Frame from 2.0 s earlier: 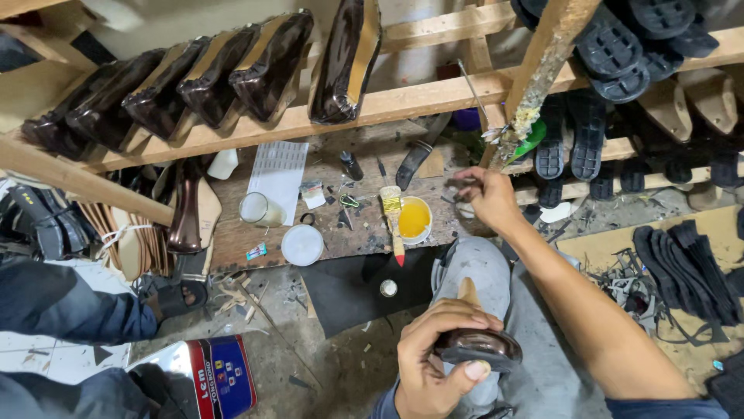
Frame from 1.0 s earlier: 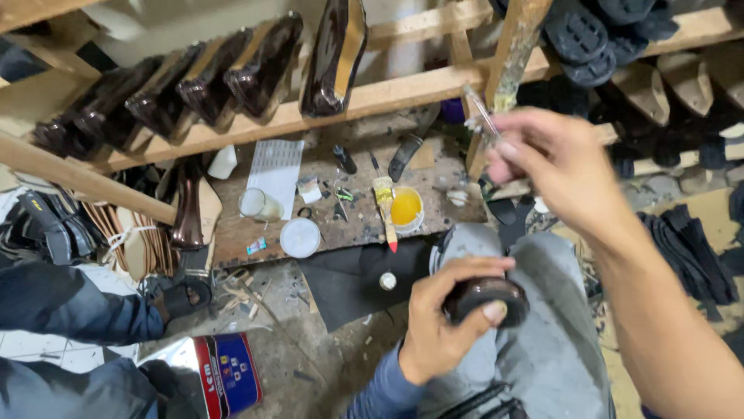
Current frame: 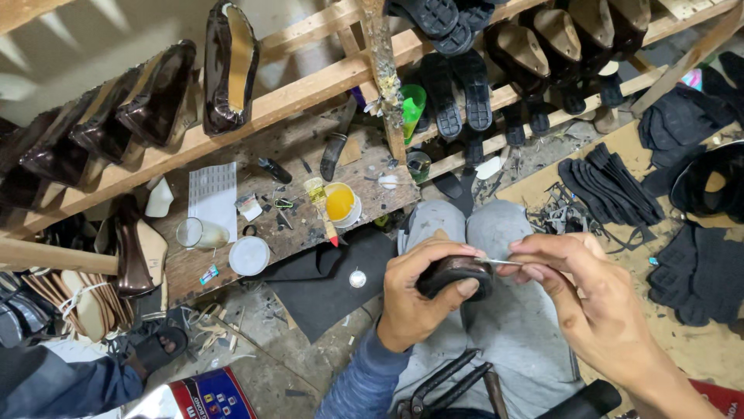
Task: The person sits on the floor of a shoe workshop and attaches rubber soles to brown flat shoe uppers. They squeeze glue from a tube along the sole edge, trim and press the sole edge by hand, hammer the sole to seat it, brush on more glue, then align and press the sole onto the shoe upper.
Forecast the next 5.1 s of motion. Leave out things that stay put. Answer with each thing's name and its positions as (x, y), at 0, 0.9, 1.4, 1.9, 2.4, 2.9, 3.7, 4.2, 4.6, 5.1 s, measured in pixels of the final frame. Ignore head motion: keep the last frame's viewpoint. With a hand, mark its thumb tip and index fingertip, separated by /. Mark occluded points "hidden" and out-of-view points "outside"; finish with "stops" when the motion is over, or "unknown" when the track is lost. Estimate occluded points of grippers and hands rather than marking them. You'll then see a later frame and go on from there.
glossy brown flat shoe with black sole on a wooden last: (456, 275) (352, 193) (347, 183) (337, 172) (266, 161) (266, 161) (269, 160) (266, 160) (264, 164) (262, 166)
thin metal awl-like tool: (518, 264) (383, 180) (382, 167) (367, 153) (282, 146) (283, 148) (285, 143) (303, 152) (292, 152) (282, 151)
left hand: (473, 280)/(467, 251) (365, 197)/(361, 173) (357, 183)/(357, 165) (345, 173)/(348, 157) (274, 162)/(278, 145) (274, 164)/(277, 146) (277, 162)/(282, 143) (273, 163)/(278, 143) (274, 169)/(275, 148) (272, 169)/(273, 147)
right hand: (536, 265)/(517, 248) (393, 186)/(391, 178) (390, 174)/(388, 167) (381, 155)/(377, 154) (300, 154)/(298, 147) (299, 157)/(299, 150) (301, 152)/(299, 149) (310, 170)/(311, 160) (303, 159)/(309, 159) (303, 161)/(300, 154)

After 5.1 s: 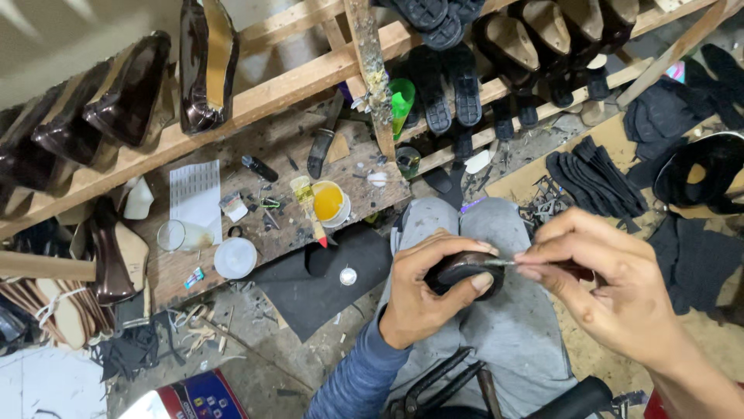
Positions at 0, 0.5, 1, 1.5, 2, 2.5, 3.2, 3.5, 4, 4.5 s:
thin metal awl-like tool: (529, 265) (531, 265) (532, 254) (533, 258) (532, 268) (528, 259) (528, 253) (522, 255) (514, 266) (529, 283)
left hand: (485, 279)/(485, 247) (489, 276)/(489, 244) (489, 273)/(488, 242) (491, 276)/(491, 244) (480, 296)/(492, 262) (475, 282)/(491, 256) (474, 286)/(491, 261) (474, 288)/(490, 263) (472, 288)/(489, 263) (482, 298)/(493, 277)
right hand: (531, 268)/(527, 257) (532, 268)/(525, 253) (538, 254)/(529, 248) (532, 262)/(522, 254) (526, 279)/(520, 268) (533, 265)/(526, 257) (528, 263)/(522, 256) (520, 256)/(517, 256) (514, 257)/(517, 276) (530, 279)/(532, 291)

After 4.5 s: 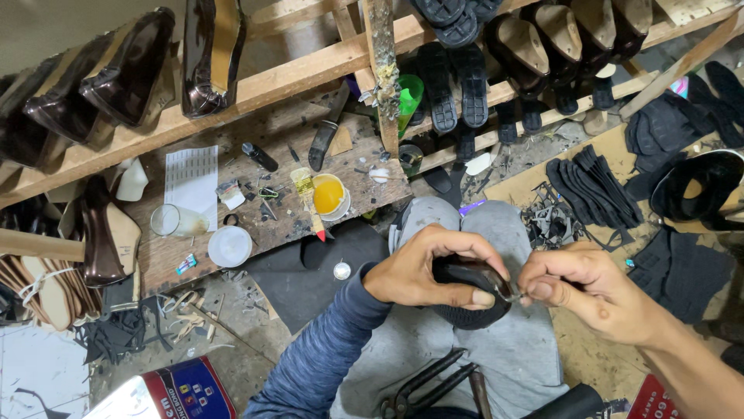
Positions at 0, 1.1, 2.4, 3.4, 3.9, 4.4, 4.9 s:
glossy brown flat shoe with black sole on a wooden last: (470, 286) (476, 282) (484, 288) (463, 283) (465, 283) (476, 286) (445, 280)
thin metal awl-like tool: (529, 291) (538, 283) (551, 287) (524, 284) (533, 267) (523, 280) (517, 277)
left hand: (484, 305)/(495, 283) (496, 294)/(502, 263) (508, 303)/(511, 270) (484, 295)/(483, 264) (488, 295)/(485, 262) (505, 300)/(499, 267) (467, 285)/(460, 255)
right hand: (531, 287)/(531, 298) (532, 290)/(532, 285) (541, 296)/(540, 293) (522, 286)/(520, 271) (533, 269)/(525, 266) (542, 288)/(529, 272) (516, 285)/(510, 272)

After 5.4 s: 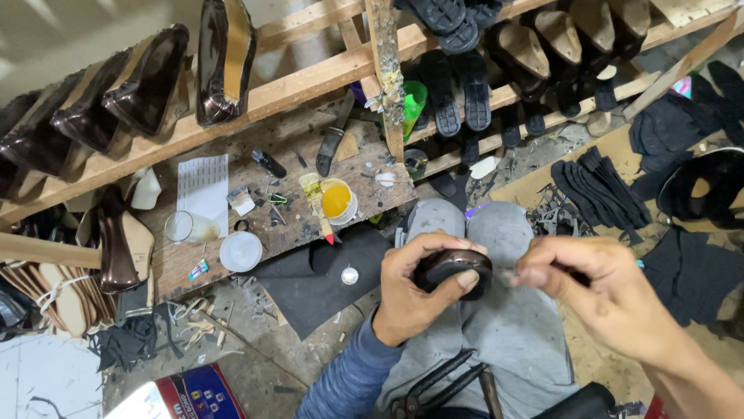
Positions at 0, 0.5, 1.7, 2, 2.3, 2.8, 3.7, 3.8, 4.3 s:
glossy brown flat shoe with black sole on a wooden last: (453, 271) (463, 274) (491, 280) (488, 280) (484, 281) (460, 273) (452, 267) (446, 263) (483, 272)
thin metal awl-like tool: (535, 276) (553, 263) (553, 274) (556, 289) (563, 274) (528, 275) (519, 261) (529, 251) (526, 274)
left hand: (472, 275)/(466, 246) (483, 282)/(478, 250) (530, 299)/(524, 267) (523, 300)/(522, 267) (511, 290)/(505, 266) (485, 283)/(477, 252) (464, 268)/(455, 240) (458, 260)/(448, 232) (470, 270)/(466, 250)
right hand: (521, 275)/(516, 274) (535, 272)/(529, 263) (543, 274)/(541, 267) (552, 280)/(547, 283) (560, 283)/(554, 268) (532, 280)/(523, 268) (515, 258)/(509, 258) (508, 262)/(510, 245) (491, 278)/(487, 252)

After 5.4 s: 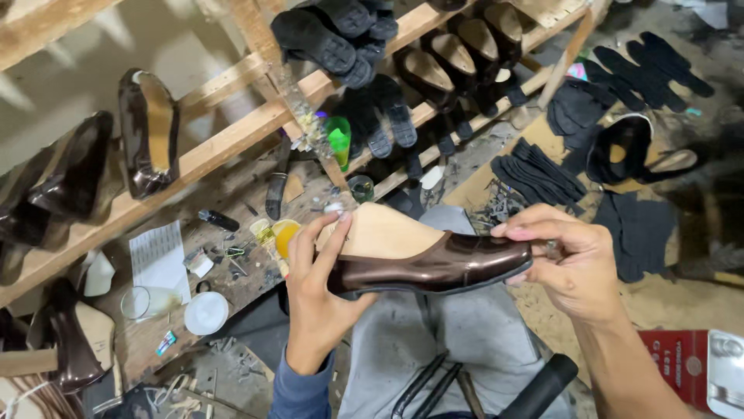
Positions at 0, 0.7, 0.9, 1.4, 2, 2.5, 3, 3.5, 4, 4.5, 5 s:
glossy brown flat shoe with black sole on a wooden last: (424, 260) (422, 254) (429, 255) (399, 267) (392, 294) (391, 285) (364, 257) (367, 256) (362, 257) (369, 236) (410, 213)
thin metal awl-like tool: (546, 248) (534, 233) (533, 236) (463, 247) (450, 299) (445, 286) (414, 241) (401, 244) (410, 250) (468, 230) (521, 212)
left hand: (376, 292)/(348, 217) (391, 301)/(364, 221) (401, 301)/(377, 229) (423, 290)/(407, 235) (408, 323)/(392, 288) (401, 309)/(391, 280) (384, 264)/(370, 234) (387, 263)/(375, 237) (380, 264)/(367, 238) (251, 263)/(263, 224) (298, 241)/(291, 207)
right hand: (508, 274)/(510, 232) (502, 259)/(502, 221) (496, 259)/(495, 220) (435, 282)/(434, 232) (426, 319)/(417, 289) (421, 305)/(412, 275) (414, 248)/(406, 231) (411, 247)/(406, 236) (414, 246)/(408, 243) (476, 221)/(442, 229) (509, 199)/(485, 204)

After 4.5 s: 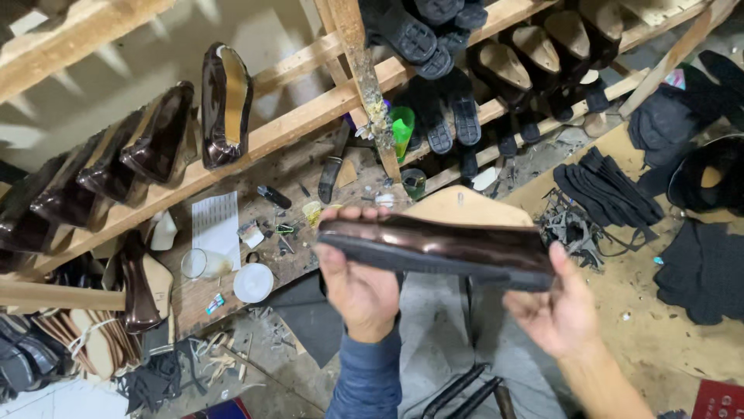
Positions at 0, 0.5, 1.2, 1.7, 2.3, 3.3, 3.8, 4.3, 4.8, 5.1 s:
glossy brown flat shoe with black sole on a wooden last: (439, 241) (487, 222) (478, 236) (481, 236) (495, 229) (509, 235) (475, 267) (450, 253) (474, 232) (484, 233)
thin metal awl-like tool: (553, 251) (619, 238) (606, 243) (610, 256) (614, 272) (608, 296) (535, 299) (562, 282) (593, 266) (592, 257)
left hand: (323, 254)/(336, 214) (365, 235)/(359, 198) (360, 241)/(361, 228) (363, 244)/(360, 223) (369, 242)/(364, 206) (398, 239)/(417, 220) (499, 321)/(459, 236) (410, 293)/(387, 211) (363, 203)/(396, 192) (392, 215)/(399, 189)
right hand: (558, 240)/(516, 243) (607, 222)/(573, 222) (561, 253)/(559, 205) (551, 265)/(568, 209) (547, 276)/(586, 202) (553, 278)/(597, 209) (504, 305)/(512, 237) (522, 287)/(522, 242) (551, 262)/(560, 223) (548, 262)/(558, 220)

